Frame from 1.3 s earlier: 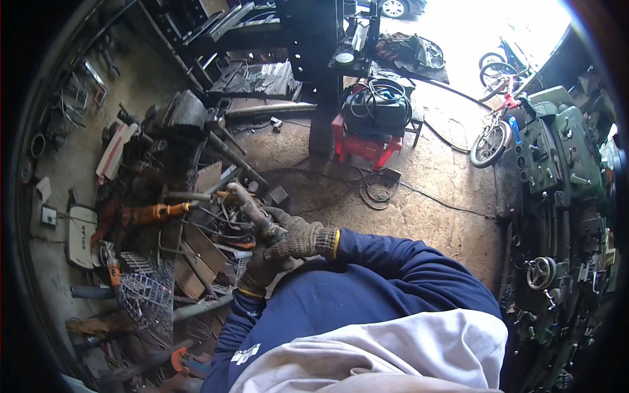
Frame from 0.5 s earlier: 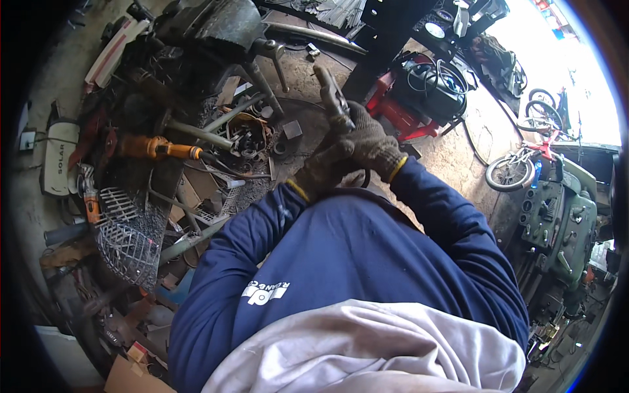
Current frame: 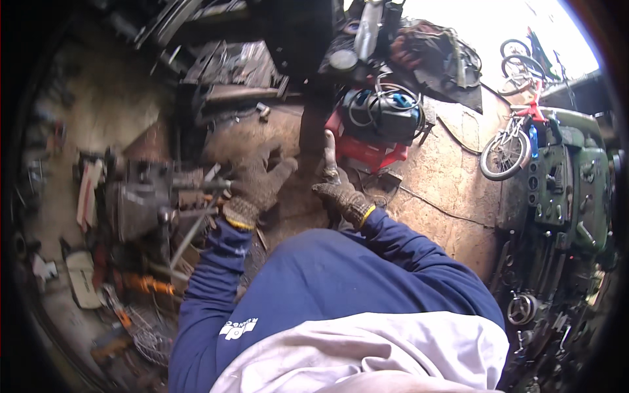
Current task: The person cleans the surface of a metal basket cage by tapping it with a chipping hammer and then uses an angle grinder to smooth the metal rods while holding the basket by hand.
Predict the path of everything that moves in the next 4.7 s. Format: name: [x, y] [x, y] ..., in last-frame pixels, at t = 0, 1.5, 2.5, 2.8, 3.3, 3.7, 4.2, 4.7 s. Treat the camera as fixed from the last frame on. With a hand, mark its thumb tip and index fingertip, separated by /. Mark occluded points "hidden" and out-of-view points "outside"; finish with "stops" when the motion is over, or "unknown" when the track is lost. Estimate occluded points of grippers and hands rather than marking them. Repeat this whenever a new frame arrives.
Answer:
welding electrode holder with cable: [330, 165] [309, 219] [228, 336] [215, 333] [198, 346] [192, 357] [161, 324] [151, 206]
thin welding rod: hidden [253, 355] [203, 385] [190, 385] [175, 383] [184, 373] [204, 351] [133, 216]
left hand: [292, 163]/[284, 144] [187, 291]/[188, 280] [217, 359]/[207, 356] [205, 358]/[193, 354] [185, 362]/[175, 357] [178, 365]/[163, 356] [171, 365]/[155, 363] [179, 361]/[168, 359]
right hand: [314, 189]/[328, 170] [302, 229]/[290, 218] [270, 344]/[236, 320] [257, 344]/[224, 316] [235, 356]/[206, 331] [229, 370]/[198, 336] [165, 305]/[161, 285] [140, 198]/[145, 176]

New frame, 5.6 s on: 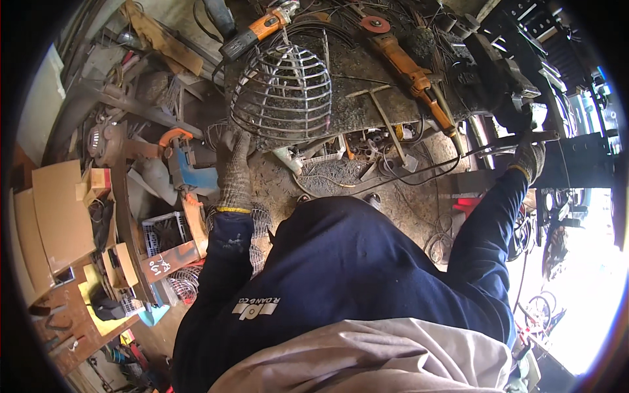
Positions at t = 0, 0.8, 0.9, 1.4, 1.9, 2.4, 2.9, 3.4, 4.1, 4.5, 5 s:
thin welding rod: [565, 165] [553, 173] [553, 173] [553, 173] [553, 173] [553, 173] [553, 173] hidden hidden hidden hidden
metal wire basket cage: [282, 94] [263, 103] [256, 106] [248, 93] [292, 110] [285, 126] [279, 124] [257, 125] [256, 130] [260, 119] [266, 110]
metal chipping hammer: [381, 114] [375, 111] [373, 111] [373, 115] [383, 115] [342, 133] [333, 138] [351, 139] [325, 145] [334, 135] [327, 137]
left hand: [240, 136]/[236, 130] [202, 121]/[233, 100] [193, 131]/[220, 109] [195, 108]/[207, 95] [261, 128]/[255, 100] [246, 155]/[242, 141] [308, 176]/[285, 156] [306, 190]/[282, 165] [315, 196]/[296, 183] [334, 188]/[310, 174] [337, 184]/[313, 173]
right hand: [527, 124]/[532, 136] [382, 137]/[393, 126] [379, 135]/[387, 128] [381, 139]/[380, 137] [383, 148]/[382, 145] [362, 162]/[364, 151] [351, 163]/[345, 168] [356, 160]/[355, 156] [339, 161]/[335, 152] [344, 157]/[341, 148] [342, 157]/[336, 140]

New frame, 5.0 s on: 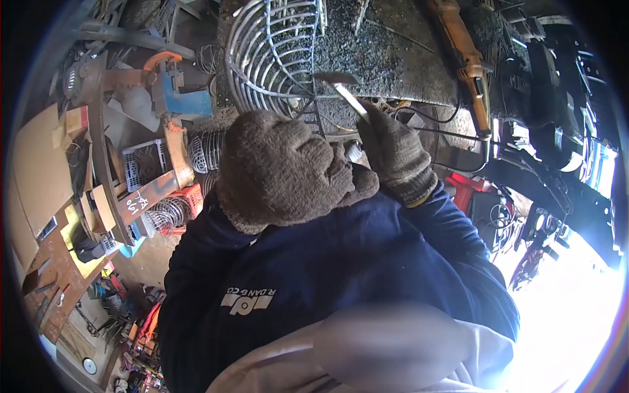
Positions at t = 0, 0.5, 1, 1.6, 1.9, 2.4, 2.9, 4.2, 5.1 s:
metal wire basket cage: [274, 61] [275, 52] [269, 60] [264, 62] [264, 62] [262, 67] [261, 74] [268, 81] [274, 77]
metal chipping hammer: [349, 98] [344, 89] [337, 99] [335, 96] [336, 93] [335, 97] [339, 95] [340, 94] [336, 98]
left hand: [353, 178]/[326, 162] [346, 161]/[311, 132] [271, 141]/[275, 106] [254, 140]/[254, 110] [256, 135]/[256, 107] [262, 143]/[260, 111] [260, 158]/[260, 119] [280, 189]/[287, 158] [285, 193]/[295, 158]

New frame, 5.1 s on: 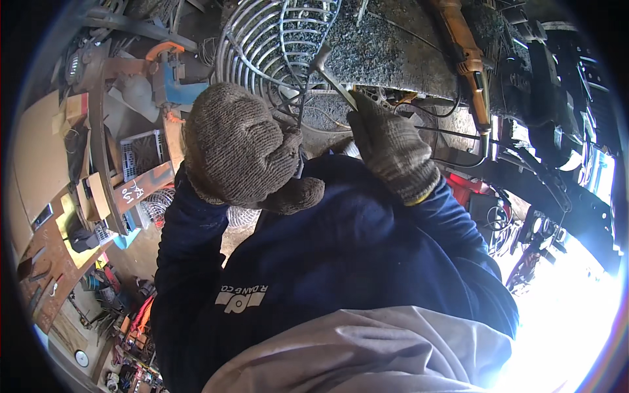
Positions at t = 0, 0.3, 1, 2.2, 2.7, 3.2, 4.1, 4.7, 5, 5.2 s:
metal wire basket cage: [275, 59] [279, 55] [274, 55] [276, 55] [279, 41] [268, 40] [260, 52] stops
metal chipping hammer: [336, 84] [339, 76] [331, 91] [342, 85] [335, 82] [357, 78] [342, 84] [339, 83] [337, 81] [344, 72]
left hand: [281, 176]/[292, 139] [283, 179]/[299, 144] [275, 142]/[275, 118] [279, 148]/[291, 126] [277, 148]/[289, 122] [291, 122]/[279, 94] [180, 90]/[218, 51] [203, 92]/[232, 49] [212, 95]/[235, 51] [209, 97]/[236, 50]
right hand: [356, 118]/[359, 93] [355, 111]/[356, 87] [355, 122]/[356, 96] [359, 121]/[360, 90] [357, 117]/[356, 88] [362, 116]/[359, 108] [355, 115]/[356, 90] [353, 114]/[352, 93] [355, 110]/[357, 90] [355, 104]/[359, 83]

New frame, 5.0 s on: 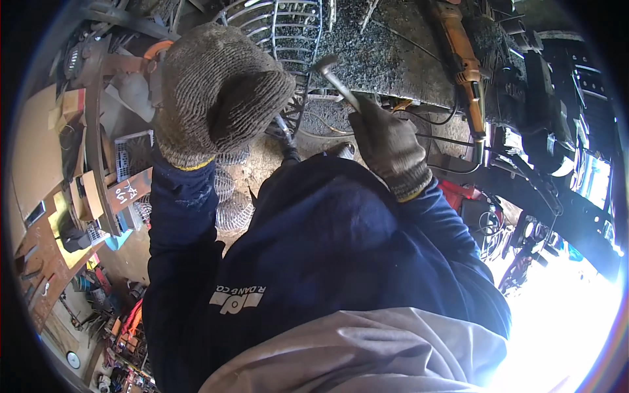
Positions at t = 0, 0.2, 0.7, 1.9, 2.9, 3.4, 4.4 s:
metal wire basket cage: [271, 53] [272, 53] [269, 52] [293, 44] [279, 45] [282, 51] [280, 56]
metal chipping hammer: [340, 86] [348, 78] [333, 79] [319, 84] [337, 90] [346, 80] [337, 89]
left hand: [222, 94]/[246, 51] [219, 96]/[248, 50] [256, 97]/[265, 48] [243, 81]/[233, 65] [253, 75]/[258, 48] [259, 58]/[262, 25] [223, 42]/[248, 20]
right hand: [357, 116]/[359, 96] [358, 110]/[361, 90] [351, 115]/[352, 92] [336, 132]/[345, 98] [355, 127]/[359, 103] [359, 119]/[362, 100] [354, 123]/[357, 101]

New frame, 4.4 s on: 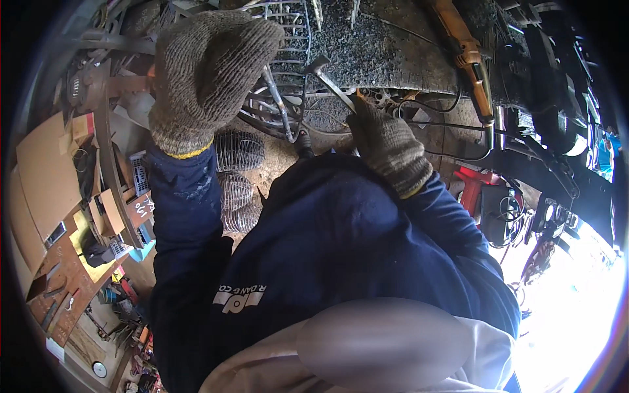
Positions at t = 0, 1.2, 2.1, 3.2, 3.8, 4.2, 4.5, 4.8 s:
left hand: [214, 59]/[232, 35] [206, 65]/[215, 41] [228, 57]/[247, 32] [227, 55]/[247, 30] [230, 55]/[249, 29] [235, 47]/[257, 15] [232, 51]/[249, 26] [216, 53]/[223, 31]

